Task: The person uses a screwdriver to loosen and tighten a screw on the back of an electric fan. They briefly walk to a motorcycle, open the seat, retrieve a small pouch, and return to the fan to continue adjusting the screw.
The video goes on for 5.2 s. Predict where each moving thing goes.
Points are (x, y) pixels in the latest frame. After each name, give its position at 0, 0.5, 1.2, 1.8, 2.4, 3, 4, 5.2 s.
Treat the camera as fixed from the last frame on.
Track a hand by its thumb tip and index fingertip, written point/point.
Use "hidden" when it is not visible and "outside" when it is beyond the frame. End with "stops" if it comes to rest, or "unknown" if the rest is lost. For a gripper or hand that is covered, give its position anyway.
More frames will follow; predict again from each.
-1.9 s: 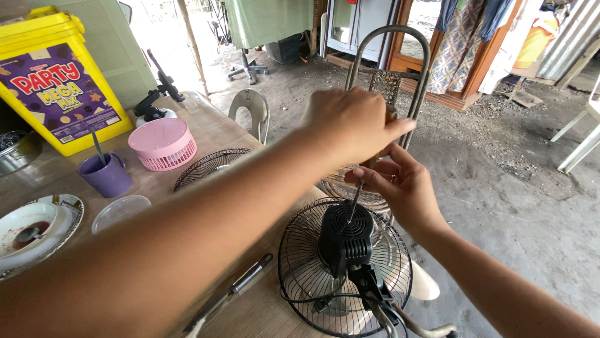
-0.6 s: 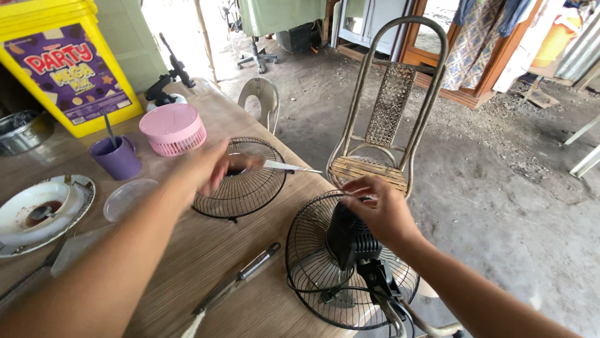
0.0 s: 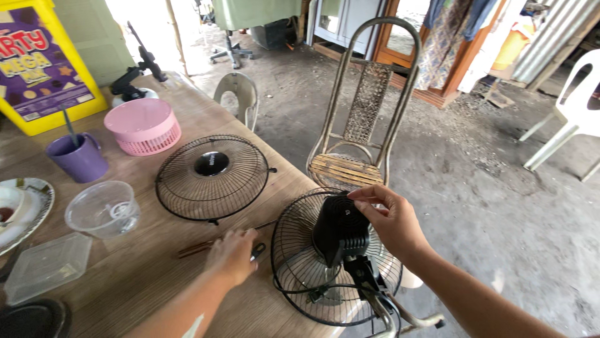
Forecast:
steel peeler with two-pronged blade: (253, 254) (286, 144) (355, 159) (357, 159) (371, 170) (374, 163) (383, 158) (373, 156)
left hand: (256, 266)/(252, 236) (274, 91)/(275, 99) (353, 104)/(350, 105) (360, 109)/(357, 109) (388, 132)/(359, 97) (389, 133)/(371, 108) (388, 148)/(373, 133) (360, 131)/(353, 109)
right hand: (359, 204)/(352, 198) (372, 192)/(363, 189) (367, 209)/(360, 199) (366, 209)/(360, 201) (359, 189)/(366, 171) (360, 178)/(366, 170) (366, 169)/(367, 148) (372, 164)/(366, 151)

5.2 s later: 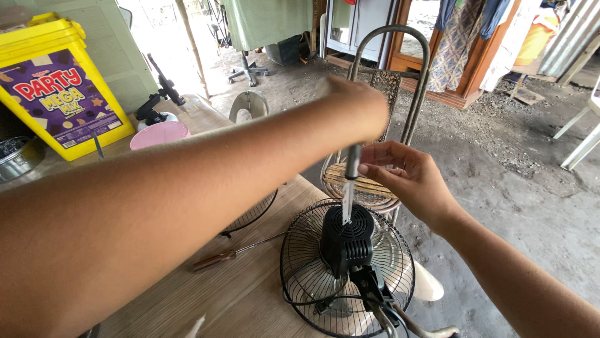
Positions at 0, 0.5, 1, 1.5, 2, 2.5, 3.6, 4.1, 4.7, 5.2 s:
steel peeler with two-pronged blade: (352, 166) (361, 169) (361, 167) (359, 166) (359, 164) (363, 172) (368, 171) (368, 171) (360, 166) (367, 174)
left hand: (355, 140)/(348, 119) (372, 150)/(366, 133) (364, 152)/(351, 141) (371, 148)/(346, 143) (372, 157)/(349, 142) (373, 160)/(357, 147) (396, 156)/(376, 141) (380, 157)/(361, 149) (375, 148)/(353, 135) (391, 155)/(365, 148)
right hand: (365, 172)/(362, 159) (356, 160)/(366, 157) (363, 160)/(360, 152) (362, 173)/(356, 164) (364, 170)/(357, 157) (356, 166)/(348, 158) (356, 156)/(359, 154) (356, 152)/(364, 132) (359, 151)/(372, 142) (360, 169)/(363, 151)

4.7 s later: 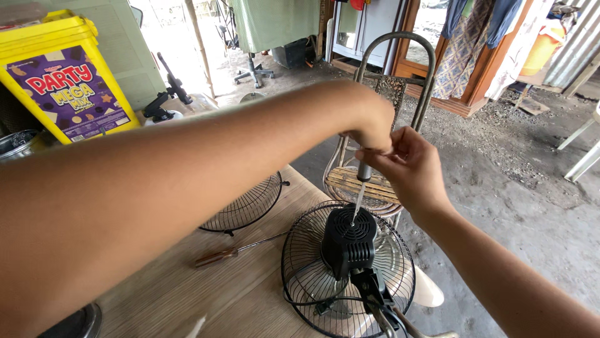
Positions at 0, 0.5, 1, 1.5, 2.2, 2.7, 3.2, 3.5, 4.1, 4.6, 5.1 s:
left hand: (379, 152)/(359, 139) (395, 160)/(370, 152) (374, 155)/(373, 139) (385, 154)/(366, 126) (386, 149)/(352, 135) (375, 139)/(364, 139) (392, 140)/(395, 128) (389, 131)/(378, 125) (394, 127)/(374, 122) (378, 124)/(362, 123) (380, 136)/(369, 126)
right hand: (364, 155)/(377, 146) (364, 172)/(368, 155) (365, 159)/(349, 157) (359, 164)/(373, 157) (353, 164)/(363, 156) (353, 168)/(349, 157) (357, 152)/(362, 149) (354, 142)/(356, 132) (351, 146)/(354, 140) (339, 149)/(344, 143) (341, 149)/(353, 151)

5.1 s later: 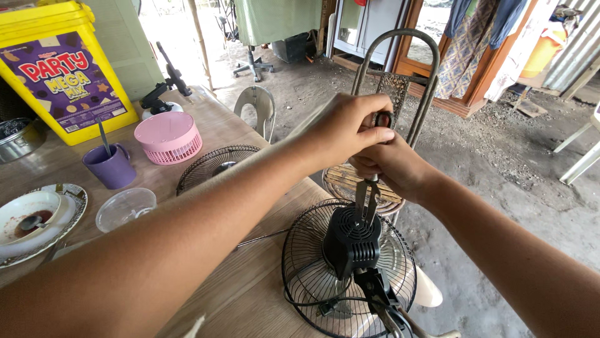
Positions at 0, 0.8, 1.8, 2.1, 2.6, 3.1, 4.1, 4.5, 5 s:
steel peeler with two-pronged blade: (371, 175) (369, 169) (330, 151) (276, 170) (255, 213) (241, 244) (265, 231) stops
large metal fork: (25, 284) (25, 284) (25, 284) (25, 284) (25, 284) (25, 284) (25, 284) (25, 284) outside
left hand: (391, 134)/(380, 123) (399, 137)/(383, 125) (332, 116)/(307, 127) (261, 143)/(247, 163) (227, 200)/(224, 222) (235, 258)/(212, 256) (363, 224)/(361, 216) (257, 190)/(252, 189) (72, 249)/(71, 252)
right hand: (350, 146)/(362, 149) (365, 152)/(372, 128) (389, 186)/(384, 182) (360, 227)/(358, 224) (359, 223)/(358, 221) (360, 225)/(360, 223) (388, 211)/(383, 203) (301, 180)/(297, 177) (182, 211)/(186, 210)

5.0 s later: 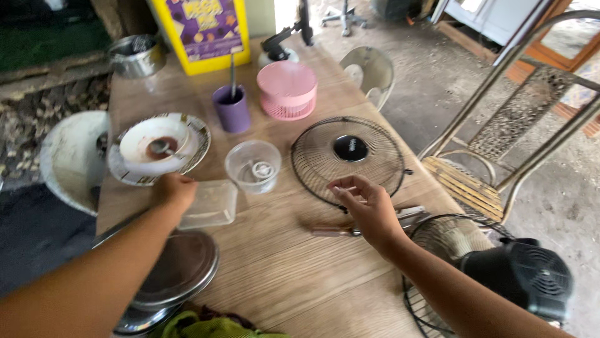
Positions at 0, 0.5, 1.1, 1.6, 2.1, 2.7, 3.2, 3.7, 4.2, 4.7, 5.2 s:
large metal fork: (129, 223) (162, 210) (419, 182) outside outside outside outside outside outside outside outside
left hand: (196, 182)/(193, 184) (155, 222)/(146, 212) (361, 178)/(362, 185) outside outside/(598, 223) outside outside (581, 236)/(572, 234) (557, 219)/(549, 224) (596, 269)/(584, 260) (585, 260)/(576, 254)
right hand: (335, 190)/(332, 188) (326, 202)/(322, 201) (473, 195)/(449, 180) outside/(586, 281) (579, 283)/(570, 266) (562, 276)/(557, 263) (572, 277)/(567, 265) (583, 282)/(576, 271) (579, 284)/(578, 274) (580, 280)/(579, 271) (575, 290)/(570, 261)

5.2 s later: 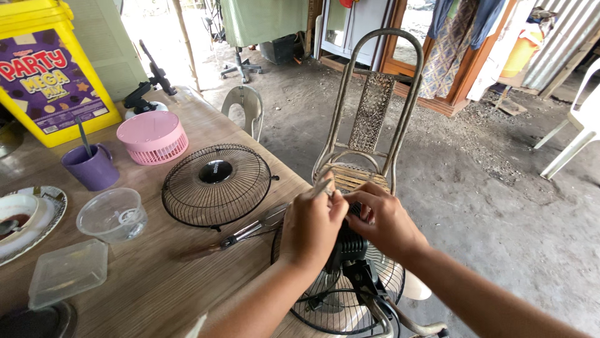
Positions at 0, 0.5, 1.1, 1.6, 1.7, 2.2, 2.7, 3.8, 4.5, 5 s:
steel peeler with two-pronged blade: (252, 228) (252, 228) (252, 228) (251, 224) (253, 212) (299, 162) (337, 164) (350, 161) (352, 165) (354, 170)
large metal fork: (324, 188) (370, 168) (249, 249) (235, 272) (232, 277) stops
left hand: (335, 193)/(335, 191) (373, 172)/(368, 168) (245, 257)/(242, 270) (228, 243)/(234, 236) (238, 225)/(237, 216) (289, 128)/(275, 139) (354, 124)/(332, 130) (372, 122)/(353, 122) (375, 125)/(357, 128) (383, 130)/(351, 125)
right hand: (351, 220)/(343, 200) (351, 210)/(349, 206) (347, 218)/(348, 213) (346, 217)/(347, 212) (347, 217)/(347, 212) (368, 198)/(362, 193) (358, 211)/(352, 205) (357, 211)/(354, 205) (352, 211)/(351, 203) (354, 162)/(367, 153)

